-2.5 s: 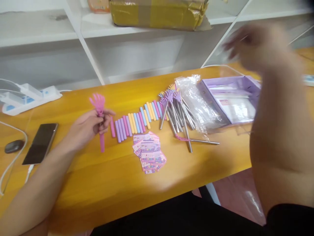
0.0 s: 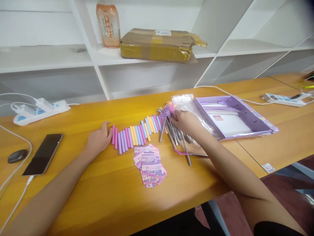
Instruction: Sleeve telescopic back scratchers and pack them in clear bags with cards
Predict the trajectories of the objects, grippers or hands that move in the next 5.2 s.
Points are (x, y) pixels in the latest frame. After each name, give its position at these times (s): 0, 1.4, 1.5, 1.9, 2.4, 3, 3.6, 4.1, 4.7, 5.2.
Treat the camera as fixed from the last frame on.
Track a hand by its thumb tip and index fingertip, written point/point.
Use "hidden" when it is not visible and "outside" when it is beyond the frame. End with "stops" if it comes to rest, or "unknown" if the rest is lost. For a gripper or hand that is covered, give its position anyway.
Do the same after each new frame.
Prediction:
pink handle sleeve: (113, 134) (114, 134) (114, 134) (114, 134) (114, 134) (114, 134) (114, 134) (114, 135) (111, 137) (107, 134)
pink hand-shaped telescopic back scratcher: (193, 154) (183, 122) (182, 122) (181, 123) (181, 122) (179, 120) (179, 120) (181, 123) (182, 124) (188, 117)
left hand: (112, 128)/(107, 124) (114, 128)/(109, 124) (114, 127)/(109, 124) (113, 127)/(109, 125) (112, 128)/(109, 125) (110, 129)/(112, 127) (110, 129)/(114, 126) (113, 127)/(112, 127) (113, 130)/(108, 134) (110, 130)/(106, 133)
right hand: (173, 117)/(176, 120) (181, 117)/(181, 122) (181, 118)/(180, 121) (180, 118)/(177, 114) (183, 118)/(181, 114) (167, 133)/(165, 134) (171, 135)/(171, 137) (181, 125)/(182, 124) (180, 123)/(183, 124) (185, 120)/(190, 122)

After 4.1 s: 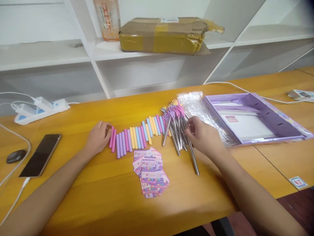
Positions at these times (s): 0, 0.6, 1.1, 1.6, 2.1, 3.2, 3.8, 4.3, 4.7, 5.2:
pink handle sleeve: (111, 137) (108, 139) (104, 136) (102, 135) (128, 172) (132, 174) (129, 172) (129, 175) (129, 171) (125, 169)
pink hand-shaped telescopic back scratcher: (186, 125) (187, 126) (195, 119) (229, 117) (177, 151) (174, 167) (167, 159) (164, 172) (159, 163) (150, 157)
left hand: (111, 128)/(111, 128) (112, 131)/(106, 135) (108, 131)/(104, 135) (105, 125)/(103, 132) (133, 169)/(136, 171) (137, 173)/(143, 169) (135, 170)/(140, 166) (137, 175)/(140, 171) (136, 168)/(137, 167) (133, 165)/(134, 162)
right hand: (186, 127)/(187, 126) (185, 125)/(189, 126) (191, 121)/(197, 124) (216, 113)/(214, 118) (176, 139)/(173, 147) (171, 158)/(165, 164) (183, 144)/(172, 152) (174, 164)/(161, 173) (166, 159)/(156, 149) (168, 150)/(161, 144)

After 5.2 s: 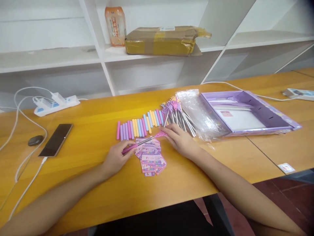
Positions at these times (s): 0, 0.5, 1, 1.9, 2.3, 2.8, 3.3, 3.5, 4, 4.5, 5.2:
pink handle sleeve: (128, 149) (130, 153) (130, 153) (121, 134) (69, 105) (58, 101) (47, 93) (44, 96) (55, 103) (80, 119) (96, 128)
pink hand-shaped telescopic back scratcher: (150, 139) (150, 146) (149, 147) (145, 126) (149, 86) (152, 81) (152, 74) (151, 75) (153, 78) (131, 109) (130, 128)
left hand: (135, 148)/(136, 146) (137, 152)/(136, 152) (137, 153)/(136, 153) (134, 130)/(130, 134) (88, 100)/(80, 108) (76, 95)/(67, 105) (67, 93)/(63, 99) (63, 93)/(56, 99) (76, 103)/(64, 109) (103, 115)/(89, 125) (121, 129)/(111, 133)
right hand: (166, 135)/(159, 129) (165, 140)/(162, 144) (157, 144)/(156, 146) (154, 122)/(155, 129) (207, 72)/(198, 79) (227, 66)/(223, 67) (244, 61)/(234, 60) (243, 61)/(234, 59) (235, 60)/(222, 62) (168, 112)/(153, 108) (149, 131)/(138, 128)

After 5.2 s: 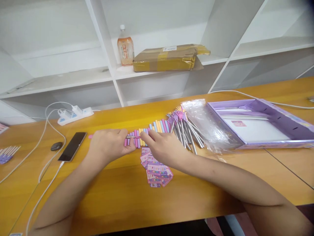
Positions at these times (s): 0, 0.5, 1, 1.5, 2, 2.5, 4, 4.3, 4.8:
pink handle sleeve: (107, 137) (108, 139) (83, 122) (65, 119) (74, 119) (69, 120) (114, 135) (95, 125) (71, 118)
pink hand-shaped telescopic back scratcher: (136, 137) (137, 137) (136, 113) (157, 95) (158, 95) (155, 96) (140, 133) (139, 118) (151, 98)
left hand: (128, 138)/(120, 141) (130, 139)/(121, 143) (102, 124)/(92, 128) (84, 119)/(73, 120) (90, 118)/(85, 121) (84, 119)/(79, 122) (132, 137)/(124, 140) (113, 125)/(106, 129) (91, 120)/(81, 121)
right hand: (153, 140)/(144, 137) (155, 136)/(148, 140) (185, 108)/(171, 109) (244, 78)/(232, 81) (236, 77)/(229, 79) (233, 82)/(225, 84) (151, 130)/(148, 135) (169, 113)/(167, 117) (221, 79)/(218, 83)

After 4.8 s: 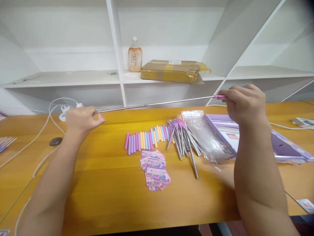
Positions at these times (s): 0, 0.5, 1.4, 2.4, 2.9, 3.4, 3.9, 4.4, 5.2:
pink handle sleeve: (81, 113) (78, 113) (107, 126) (131, 134) (137, 155) (139, 156) (139, 162) (144, 170) (176, 172)
pink hand-shaped telescopic back scratcher: (158, 104) (165, 101) (146, 122) (151, 129) (145, 145) (147, 146) (146, 145) (154, 170) (165, 160)
clear plastic packaging bag: hidden hidden hidden hidden hidden (212, 146) (181, 124) (154, 159) (137, 149)
left hand: (98, 118)/(89, 117) (96, 117)/(87, 116) (126, 128)/(116, 132) (140, 134)/(138, 138) (144, 152)/(143, 149) (145, 152)/(144, 149) (147, 158)/(147, 156) (155, 176)/(153, 178) (133, 145)/(134, 145)
right hand: (221, 94)/(218, 97) (238, 89)/(235, 92) (163, 119)/(169, 123) (165, 134)/(169, 131) (197, 130)/(205, 127) (205, 130)/(212, 127) (181, 137)/(181, 136) (160, 158)/(161, 156) (163, 158)/(165, 166)

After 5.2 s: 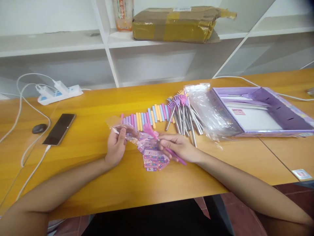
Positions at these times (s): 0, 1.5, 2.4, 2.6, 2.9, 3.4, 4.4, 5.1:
pink handle sleeve: (176, 156) (174, 155) (172, 155) (170, 157) (158, 137) (152, 144) (140, 142) (145, 144)
pink hand-shaped telescopic back scratcher: (163, 143) (159, 149) (158, 149) (156, 149) (145, 131) (138, 135) (130, 130) (139, 131)
clear plastic packaging bag: (130, 132) (125, 129) (132, 136) (134, 138) (126, 127) (130, 131) (128, 128) (136, 128)
left hand: (125, 129)/(127, 129) (128, 127)/(125, 126) (141, 141)/(138, 136) (142, 141)/(140, 138) (125, 121)/(124, 123) (131, 130)/(130, 129) (144, 149)/(146, 145) (151, 162)/(148, 157)
right hand: (161, 142)/(163, 149) (159, 148)/(164, 156) (158, 150)/(159, 153) (158, 149)/(156, 148) (167, 142)/(157, 136) (163, 158)/(159, 145) (159, 157)/(153, 154) (151, 153)/(157, 154)

